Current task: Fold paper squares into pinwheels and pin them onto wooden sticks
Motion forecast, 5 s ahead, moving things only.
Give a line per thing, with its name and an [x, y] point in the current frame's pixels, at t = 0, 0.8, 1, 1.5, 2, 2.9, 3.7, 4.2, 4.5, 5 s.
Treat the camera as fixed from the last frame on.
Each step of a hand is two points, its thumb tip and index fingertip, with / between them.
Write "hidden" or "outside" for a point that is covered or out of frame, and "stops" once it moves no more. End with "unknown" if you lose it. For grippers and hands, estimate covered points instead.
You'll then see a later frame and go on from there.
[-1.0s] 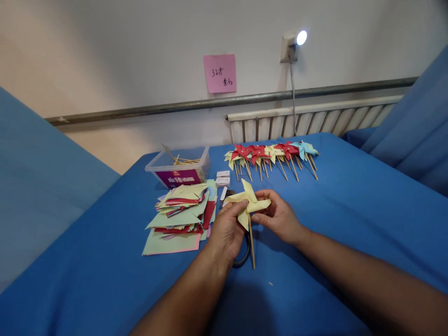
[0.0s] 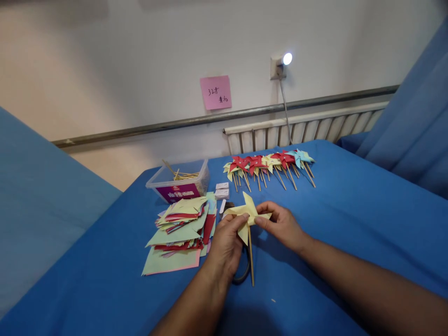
yellow paper pinwheel on a wooden stick: [249, 216] [259, 209] [258, 210] [253, 218] [257, 215] [258, 214] [239, 209] [240, 210] [242, 212] [247, 217]
left hand: [250, 214]/[247, 212] [254, 213]/[255, 213] [257, 215]/[255, 215] [244, 205]/[248, 212] [250, 209]/[254, 214] [261, 215]/[258, 211] [244, 206]/[241, 206] [244, 208]/[242, 206] [243, 209]/[244, 209] [249, 214]/[251, 211]
right hand: [253, 220]/[255, 216] [261, 211]/[259, 206] [261, 213]/[259, 208] [257, 220]/[255, 214] [259, 216]/[258, 211] [256, 216]/[260, 213] [243, 257]/[244, 243] [247, 239]/[251, 248] [248, 239]/[249, 240] [259, 218]/[255, 214]

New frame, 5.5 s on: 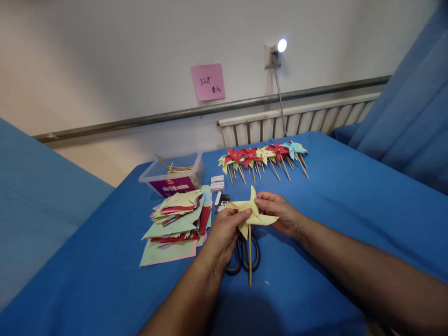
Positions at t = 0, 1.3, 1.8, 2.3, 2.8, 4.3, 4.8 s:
yellow paper pinwheel on a wooden stick: [251, 212] [243, 206] [244, 208] stops
left hand: [255, 210]/[255, 205] [246, 205]/[242, 205] [245, 205]/[242, 204] [246, 205]/[245, 201] [248, 205]/[246, 200] [247, 205]/[247, 203] [251, 207]/[249, 203]
right hand: [255, 201]/[254, 204] [246, 214]/[249, 211] [247, 216]/[248, 202] [250, 216]/[250, 202] [250, 215]/[251, 210] [253, 209]/[248, 206] [253, 209]/[248, 208]

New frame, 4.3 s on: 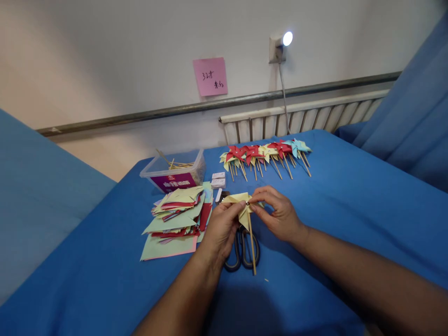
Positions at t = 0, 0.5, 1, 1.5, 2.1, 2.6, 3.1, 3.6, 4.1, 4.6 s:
yellow paper pinwheel on a wooden stick: [246, 204] [246, 206] [233, 198] [230, 196] [229, 198] [219, 189] [221, 189] [217, 189] stops
left hand: [248, 202]/[248, 200] [252, 204]/[250, 201] [236, 195]/[235, 197] [226, 193]/[230, 193] [234, 196]/[235, 195] [217, 188]/[223, 185] [226, 190]/[225, 189] [219, 189]/[216, 188] stops
right hand: [254, 207]/[249, 203] [254, 206]/[249, 205] [247, 205]/[249, 212] [241, 217]/[247, 221] [242, 218]/[247, 223] [242, 219]/[247, 220] [240, 222]/[246, 223] [237, 225]/[242, 224] stops

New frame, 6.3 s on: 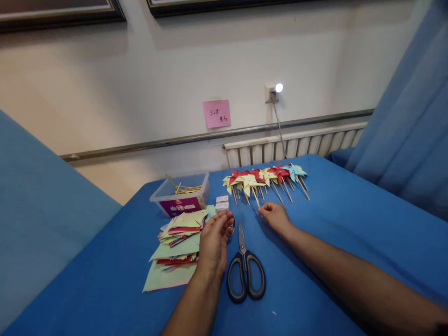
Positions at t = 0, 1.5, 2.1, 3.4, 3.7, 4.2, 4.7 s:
yellow paper pinwheel on a wooden stick: [249, 183] [231, 182] [235, 182] stops
yellow paper square with diagonal slits: [188, 220] [188, 220] [188, 220] [181, 205] [176, 206] [259, 223] [253, 219]
left hand: [228, 215]/[226, 212] [249, 229]/[247, 227] [218, 215]/[215, 212] [170, 214]/[168, 216] [165, 210]/[159, 216] [248, 248]/[255, 247] [234, 232]/[239, 229]
right hand: [258, 208]/[261, 215] [243, 204]/[245, 209] [245, 230]/[255, 239] [244, 248]/[248, 250] [242, 239]/[249, 244] [270, 204]/[247, 218] [254, 217]/[246, 215]

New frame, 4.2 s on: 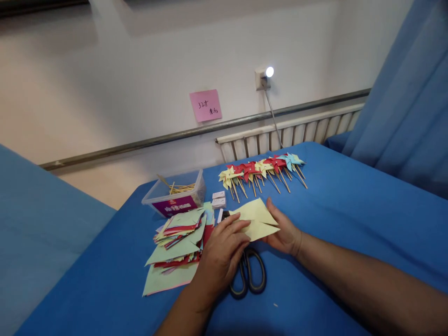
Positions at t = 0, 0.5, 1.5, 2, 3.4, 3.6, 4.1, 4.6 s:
yellow paper square with diagonal slits: [255, 220] [249, 216] [241, 220] [236, 226] stops
left hand: [245, 246]/[253, 245] [231, 230]/[235, 227] [222, 221]/[214, 220] [236, 226]/[236, 219] [239, 227]/[239, 219] [242, 228]/[240, 221] stops
right hand: [266, 198]/[244, 214] [250, 213]/[243, 211] [248, 219]/[247, 218] [246, 222]/[245, 226] [247, 233]/[249, 236] stops

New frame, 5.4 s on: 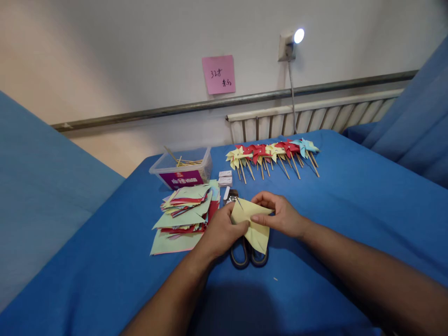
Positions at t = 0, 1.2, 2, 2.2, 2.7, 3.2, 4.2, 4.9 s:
yellow paper square with diagonal slits: [252, 221] [247, 210] [237, 203] [238, 202] [240, 203] [241, 203] [248, 210] [253, 226]
left hand: [253, 224]/[251, 210] [252, 213]/[252, 208] [239, 204]/[241, 198] [242, 206]/[243, 200] [250, 208]/[246, 197] [251, 209]/[248, 200] [252, 215]/[250, 205] [251, 232]/[252, 208]
right hand: [251, 220]/[252, 208] [249, 210]/[252, 200] [257, 222]/[243, 218] [248, 225]/[244, 221] [254, 210]/[256, 213] [254, 211]/[255, 214] [258, 198]/[261, 189] [250, 226]/[253, 211]

